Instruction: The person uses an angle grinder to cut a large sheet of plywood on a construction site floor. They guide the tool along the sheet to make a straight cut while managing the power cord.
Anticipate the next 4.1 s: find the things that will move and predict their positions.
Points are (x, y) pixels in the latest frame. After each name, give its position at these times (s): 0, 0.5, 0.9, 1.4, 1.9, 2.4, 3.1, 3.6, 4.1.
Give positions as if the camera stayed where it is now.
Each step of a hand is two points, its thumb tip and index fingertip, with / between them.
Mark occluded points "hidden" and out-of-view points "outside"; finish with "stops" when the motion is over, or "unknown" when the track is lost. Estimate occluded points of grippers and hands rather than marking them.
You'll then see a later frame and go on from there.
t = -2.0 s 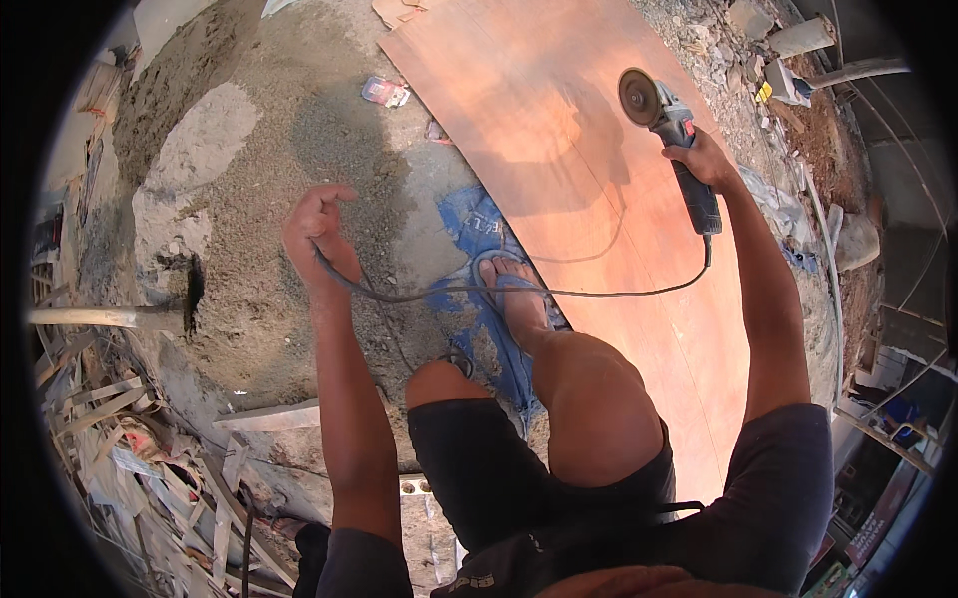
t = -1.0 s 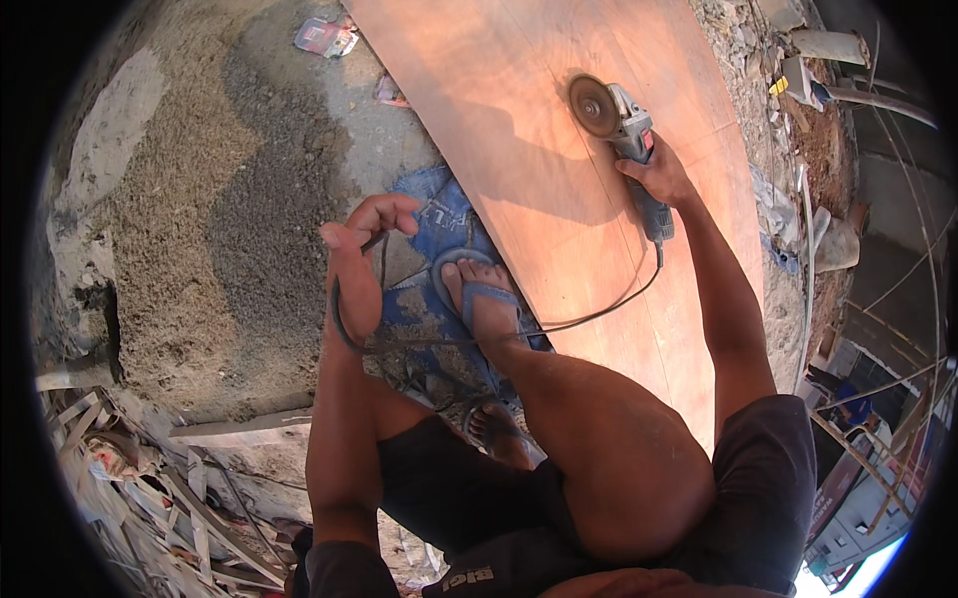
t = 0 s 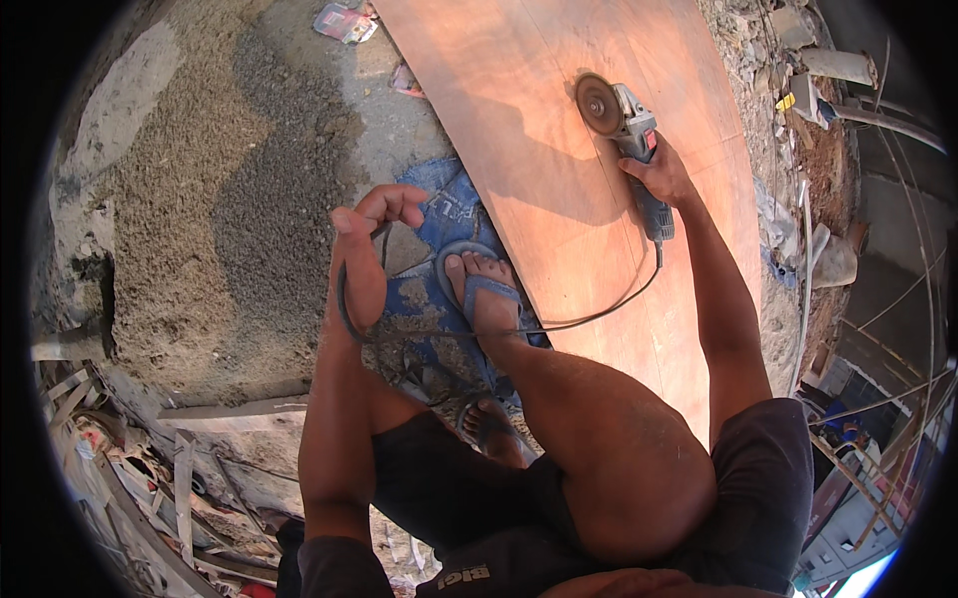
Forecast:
angle grinder: (639, 149) (636, 132) (633, 121) (627, 103) (618, 84) (611, 68) (598, 40) (589, 22) (576, 5)
black power cord: (467, 335) (464, 336) (463, 337) (467, 336) (513, 329) (521, 325) (523, 323) stops
left hand: (325, 212)/(419, 200) (322, 217)/(416, 202) (327, 214)/(417, 203) (364, 195)/(423, 204) (448, 217)/(439, 221) (462, 211)/(442, 183) (464, 211)/(440, 185) stops
right hand: (623, 162)/(635, 133) (619, 145)/(634, 118) (614, 133)/(631, 106) (606, 115)/(622, 93) (595, 95)/(615, 73) (589, 76)/(606, 58) (574, 50)/(593, 35) (566, 31)/(584, 18) (557, 13)/(568, 5)

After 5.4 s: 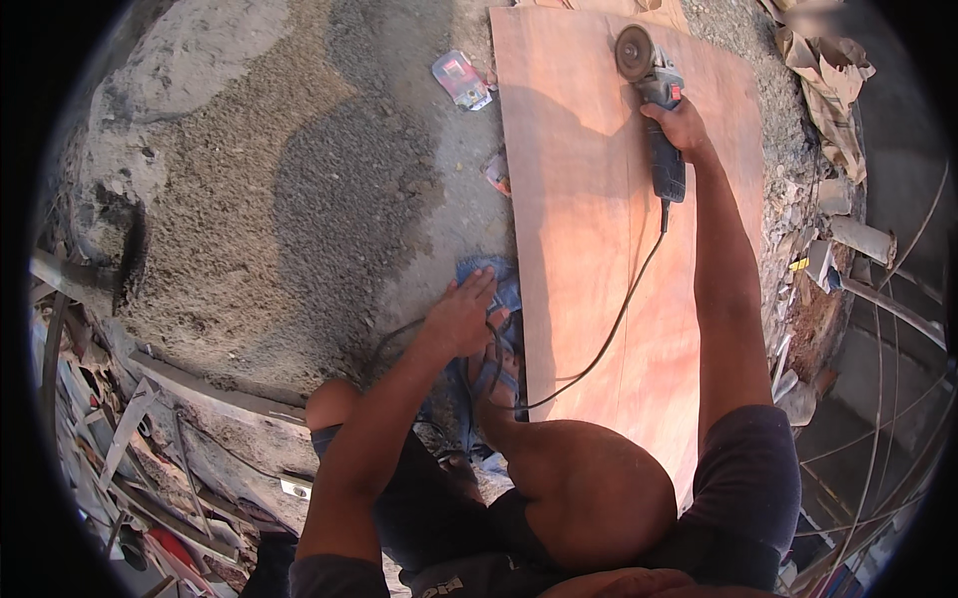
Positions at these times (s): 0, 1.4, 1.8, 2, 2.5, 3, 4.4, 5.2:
angle grinder: (662, 106) (658, 62) (681, 155) (676, 214) (666, 279) (664, 288) (666, 265) (665, 258)
black power cord: hidden (532, 391) (521, 412) (517, 420) (511, 416) hidden (513, 419) (514, 420)
right hand: (643, 107)/(651, 105) (642, 61)/(652, 63) (664, 159)/(672, 151) (657, 220)/(671, 207) (653, 289)/(667, 270) (649, 300)/(672, 275) (650, 277)/(668, 257) (650, 268)/(669, 248)

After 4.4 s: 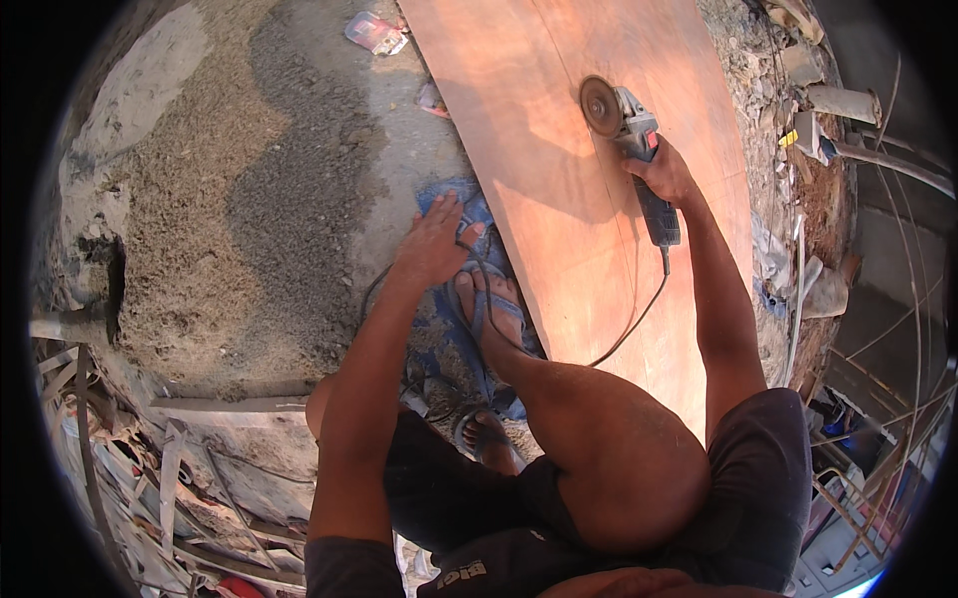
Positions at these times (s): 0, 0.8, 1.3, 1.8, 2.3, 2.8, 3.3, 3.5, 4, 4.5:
angle grinder: (641, 151) (637, 143) (630, 128) (625, 104) (616, 73) (606, 55) (600, 39) (597, 31) (582, 6) outside
black power cord: (524, 351) (524, 352) (525, 352) (529, 351) (533, 350) (536, 346) (536, 338) (538, 337) (541, 325) (544, 313)
right hand: (625, 165)/(641, 145) (622, 156)/(638, 135) (616, 139)/(634, 121) (608, 115)/(624, 101) (595, 82)/(615, 66) (589, 64)/(601, 56) (581, 49)/(592, 42) (577, 39)/(586, 34) (562, 13)/(571, 12) outside

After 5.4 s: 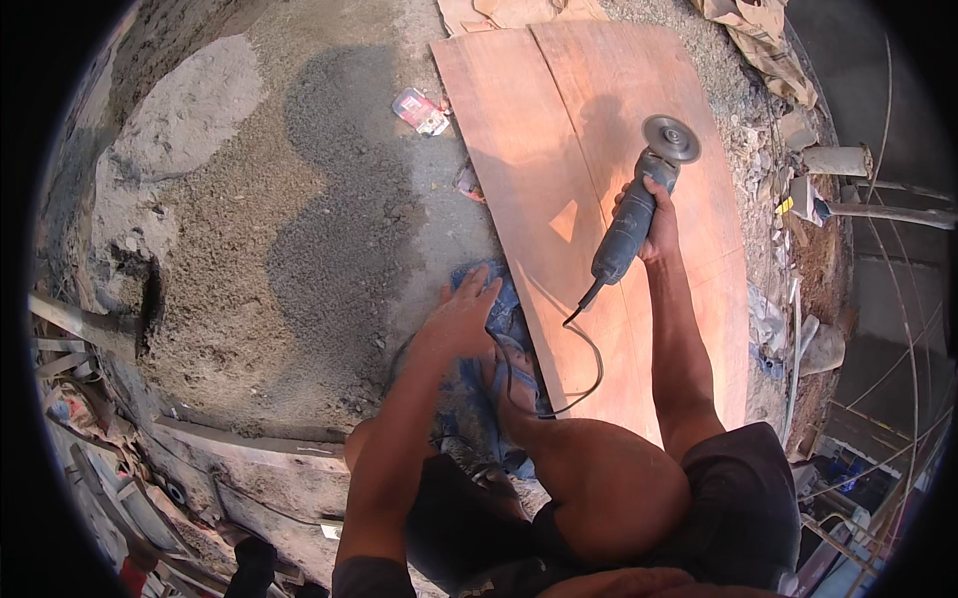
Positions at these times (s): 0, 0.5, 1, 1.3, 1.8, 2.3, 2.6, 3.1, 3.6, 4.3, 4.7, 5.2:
angle grinder: (641, 199) (605, 225) (620, 272) (804, 363) outside outside outside outside outside outside outside outside
black power cord: (554, 413) (589, 395) (596, 430) (478, 506) (612, 579) outside outside outside outside outside outside outside
left hand: (501, 334)/(496, 280) (586, 304)/(554, 263) (603, 362)/(558, 330) outside/(413, 592) outside outside outside outside outside outside outside outside
right hand: (642, 178)/(626, 183) (632, 216)/(597, 202) (645, 230)/(610, 219) (827, 343)/(802, 324) outside/(804, 596) outside outside outside outside outside outside outside

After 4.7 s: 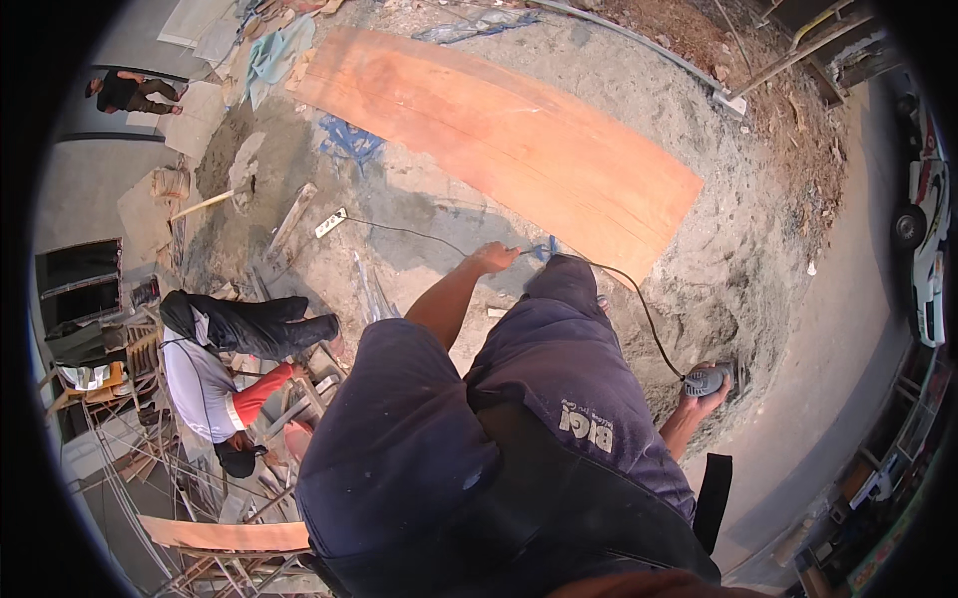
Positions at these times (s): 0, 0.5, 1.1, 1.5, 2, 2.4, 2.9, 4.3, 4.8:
angle grinder: (708, 380) (717, 352) (713, 361) (707, 366) (720, 361) (745, 289) (742, 211) (700, 190) (664, 186)
black power cord: (576, 259) (561, 284) (568, 258) (562, 249) (570, 261) (585, 287) (636, 238) (646, 258) (646, 258)
left hand: (517, 255)/(500, 265) (515, 309)/(502, 319) (521, 305)/(507, 314) (517, 311)/(501, 318) (522, 293)/(508, 298) (548, 283)/(544, 295) (600, 206)/(603, 209) (680, 212)/(665, 214) (689, 210)/(681, 212)
right hand: (727, 374)/(720, 363) (735, 337)/(726, 330) (729, 350)/(719, 346) (726, 356)/(716, 354) (737, 352)/(728, 348) (751, 276)/(744, 278) (746, 204)/(735, 212) (698, 200)/(698, 194) (669, 173)/(661, 188)

